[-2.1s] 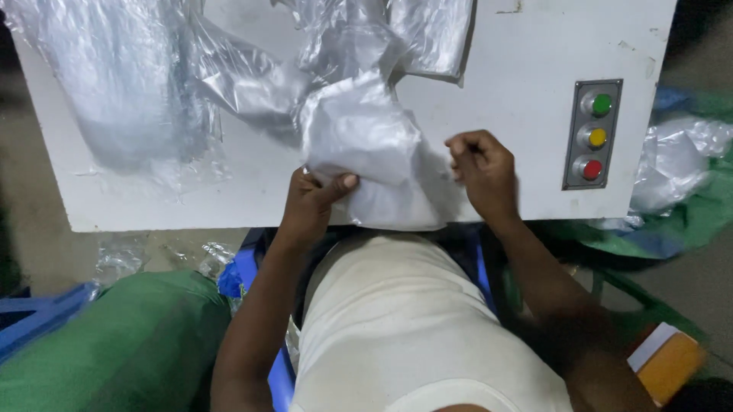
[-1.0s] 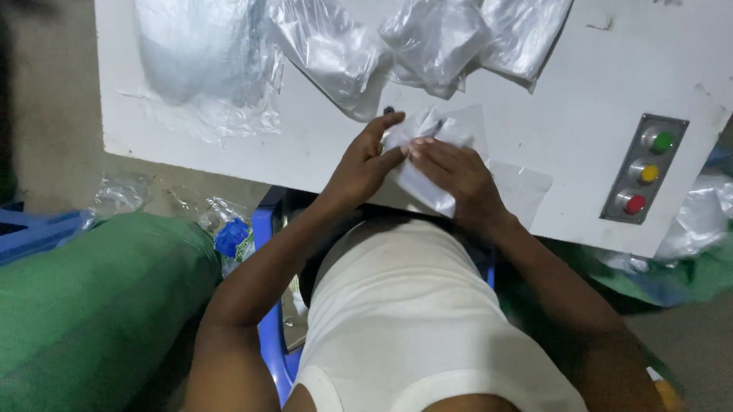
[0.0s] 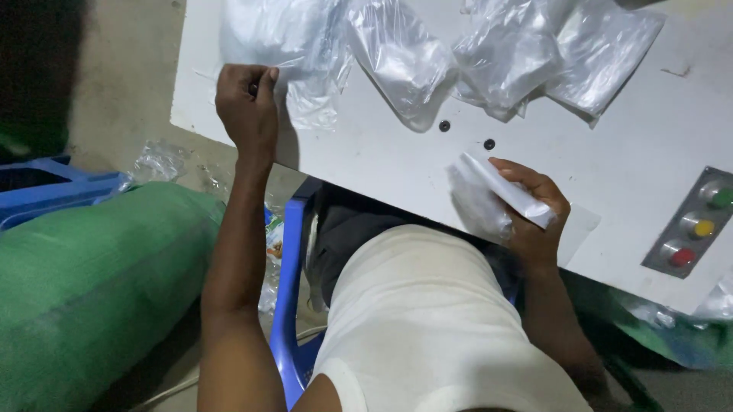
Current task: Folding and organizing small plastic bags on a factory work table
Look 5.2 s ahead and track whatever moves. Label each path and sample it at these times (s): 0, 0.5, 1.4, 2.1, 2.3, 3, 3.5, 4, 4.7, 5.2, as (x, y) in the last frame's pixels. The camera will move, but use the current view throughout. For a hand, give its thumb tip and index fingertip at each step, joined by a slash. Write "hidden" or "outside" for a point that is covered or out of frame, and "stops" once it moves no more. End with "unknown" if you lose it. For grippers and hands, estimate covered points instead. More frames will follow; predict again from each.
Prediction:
bundle of translucent plastic bags: (495, 197) (628, 197) (544, 200) (496, 183) (514, 163) (466, 154) (505, 150) (478, 157) (491, 191) (505, 175)
single clear plastic bag: hidden (470, 180) (471, 154) (519, 152) (498, 150) (458, 151) (501, 141) (475, 154) (491, 191) (505, 175)
left hand: (274, 70)/(271, 76) (462, 149)/(461, 158) (445, 162)/(433, 159) (458, 167)/(483, 148) (465, 181)/(477, 170) (502, 203)/(503, 198) (513, 213)/(515, 212) (495, 231)/(509, 220) (510, 176)/(514, 129) (482, 183)/(496, 142)
right hand: (491, 198)/(502, 176) (613, 201)/(644, 186) (535, 200)/(548, 174) (487, 187)/(487, 165) (512, 178)/(521, 149) (491, 184)/(500, 171) (516, 182)/(513, 183) (510, 187)/(487, 184) (578, 177)/(571, 153) (457, 155)/(482, 105)

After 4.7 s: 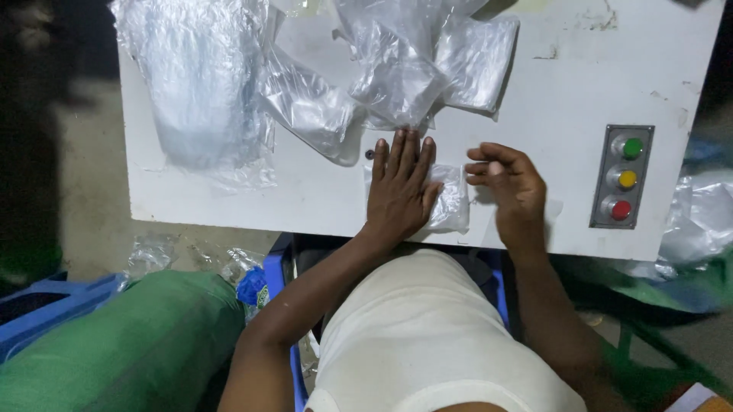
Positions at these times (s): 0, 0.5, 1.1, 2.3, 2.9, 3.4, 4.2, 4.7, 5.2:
bundle of translucent plastic bags: (429, 197) (436, 180) (433, 175) (422, 200) (418, 217) (415, 218) (430, 220) (396, 185) (371, 189)
single clear plastic bag: (429, 197) (436, 180) (433, 175) (422, 200) (418, 217) (415, 218) (430, 220) (396, 185) (371, 189)
left hand: (442, 179)/(430, 138) (422, 192)/(423, 153) (442, 192)/(441, 155) (423, 168)/(418, 151) (418, 202)/(407, 193) (406, 193)/(403, 192) (417, 212)/(409, 210) (389, 191)/(382, 196) (359, 192)/(355, 203)
right hand: (490, 166)/(480, 146) (385, 174)/(392, 127) (477, 127)/(440, 119) (440, 172)/(440, 154) (431, 200)/(436, 194) (423, 195)/(432, 196) (460, 189)/(459, 192) (713, 56)/(728, 48) outside

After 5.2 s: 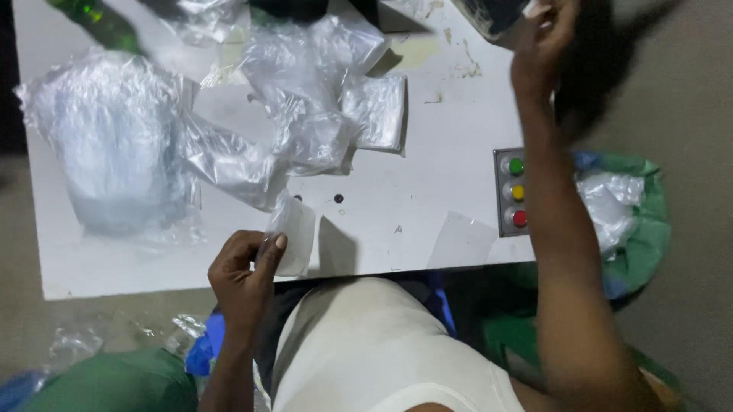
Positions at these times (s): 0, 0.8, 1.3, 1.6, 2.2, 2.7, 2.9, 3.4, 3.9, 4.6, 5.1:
bundle of translucent plastic bags: (291, 235) (302, 217) (372, 222) (370, 237) hidden hidden hidden hidden hidden hidden hidden
single clear plastic bag: (291, 235) (302, 217) (372, 222) (370, 237) hidden hidden hidden hidden hidden hidden hidden
bundle of translucent plastic bags: hidden hidden hidden hidden hidden outside outside outside (347, 131) (350, 223) (337, 221)
bundle of translucent plastic bags: hidden hidden hidden hidden hidden hidden hidden (426, 20) (419, 98) stops
left hand: (279, 239)/(277, 250) (303, 221)/(304, 223) (371, 219)/(371, 218) (345, 204)/(355, 202) (147, 19)/(170, 39) outside outside (170, 38)/(128, 26) (335, 170)/(313, 166) (337, 222)/(328, 202) (334, 220)/(323, 206)
right hand: (535, 15)/(535, 11) (525, 44)/(521, 58) (378, 207)/(386, 211) (383, 220)/(383, 204) (427, 1)/(436, 6) outside outside (445, 89)/(452, 41) (355, 159)/(364, 150) (357, 265)/(369, 210) (358, 244)/(362, 228)

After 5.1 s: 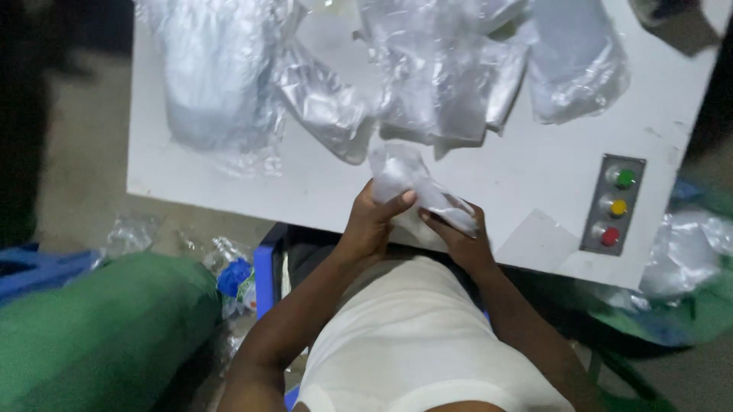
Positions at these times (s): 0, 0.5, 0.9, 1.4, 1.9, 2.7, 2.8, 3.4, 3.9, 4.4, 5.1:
bundle of translucent plastic bags: (415, 189) (429, 198) (439, 204) (539, 201) (464, 198) (416, 204) (415, 199) (411, 221) (418, 211) (441, 201) (422, 168)
single clear plastic bag: hidden hidden hidden (421, 196) (410, 194) (399, 184) (397, 187) (416, 174) (427, 177) (426, 170) (419, 159)
left hand: (419, 188)/(406, 170) (288, 138)/(272, 126) (215, 117)/(215, 128) (397, 170)/(398, 184) (388, 214)/(383, 207) (347, 206)/(341, 204) (342, 210)/(337, 205) (385, 201)/(377, 200) (403, 200)/(388, 190) (396, 179)/(398, 187) (425, 187)/(425, 185)
right hand: (429, 219)/(437, 204) (425, 209)/(430, 190) (445, 219)/(442, 201) (526, 205)/(550, 189) (454, 230)/(459, 194) (417, 223)/(411, 201) (417, 216)/(412, 197) (457, 247)/(420, 211) (437, 220)/(433, 205) (449, 227)/(448, 196) (428, 191)/(437, 175)

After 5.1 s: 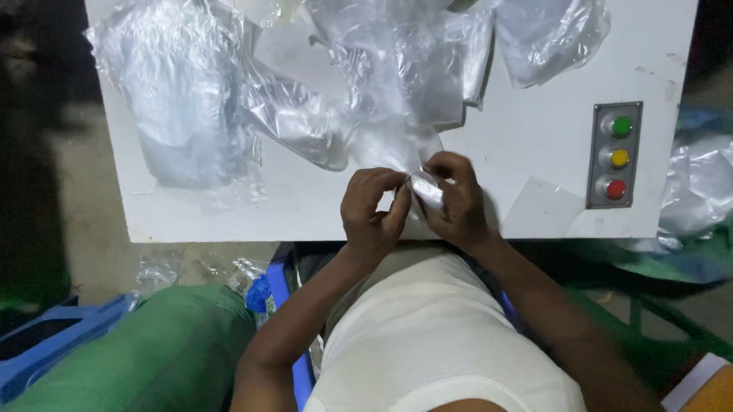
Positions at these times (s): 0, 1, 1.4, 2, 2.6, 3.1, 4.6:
bundle of translucent plastic bags: (401, 162) (391, 166) (396, 184) (392, 169) (395, 173) (403, 174) (415, 194)
single clear plastic bag: (395, 154) (388, 163) (396, 182) (392, 169) (395, 173) (403, 174) (415, 194)
left hand: (407, 182)/(406, 181) (432, 218)/(438, 214) (409, 215)/(408, 181) (394, 195)/(388, 159) (398, 193)/(376, 155) (387, 196)/(372, 163) (407, 188)/(400, 161)
right hand: (413, 184)/(419, 166) (436, 175)/(417, 196) (448, 157)/(438, 134) (364, 204)/(359, 152) (394, 191)/(389, 170) (390, 197)/(369, 183) (492, 99)/(495, 87)

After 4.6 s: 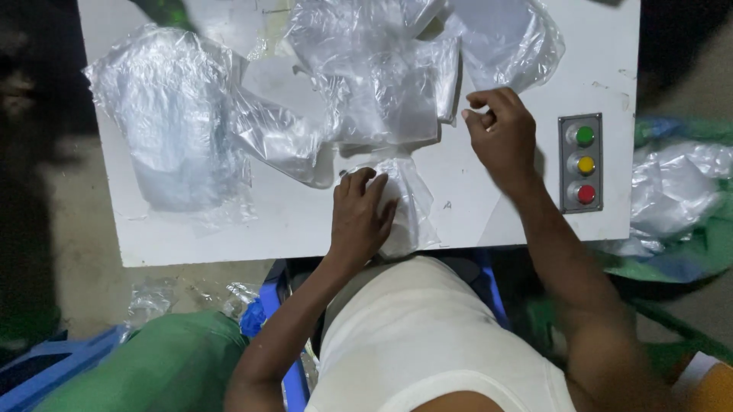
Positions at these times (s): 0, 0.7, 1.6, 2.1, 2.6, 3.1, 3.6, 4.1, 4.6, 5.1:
bundle of translucent plastic bags: (401, 208) (335, 62) (335, 62) (335, 62) hidden hidden hidden hidden hidden hidden
single clear plastic bag: (401, 208) (335, 62) (335, 62) (335, 62) hidden hidden hidden hidden hidden hidden
bundle of translucent plastic bags: (506, 40) (506, 40) (506, 40) (489, 8) (465, 131) (400, 194) (391, 214) (395, 207) (412, 210) (440, 211)
single clear plastic bag: hidden hidden hidden hidden hidden hidden hidden hidden (202, 173) (389, 204)
left hand: (392, 202)/(384, 178) (331, 173)/(316, 158) (275, 47)/(245, 33) (345, 118)/(333, 98) (468, 177)/(456, 176) (386, 224)/(384, 215) (386, 217)/(368, 201) (221, 178)/(207, 176) (224, 195)/(224, 204) (349, 183)/(383, 196)
right hand: (465, 118)/(466, 107) (478, 113)/(479, 111) (465, 28)/outside (486, 24)/outside (471, 174)/(474, 168) (435, 225)/(444, 199) (411, 217)/(410, 194) (411, 209)/(414, 185) (421, 217)/(431, 199) (448, 227)/(453, 206)

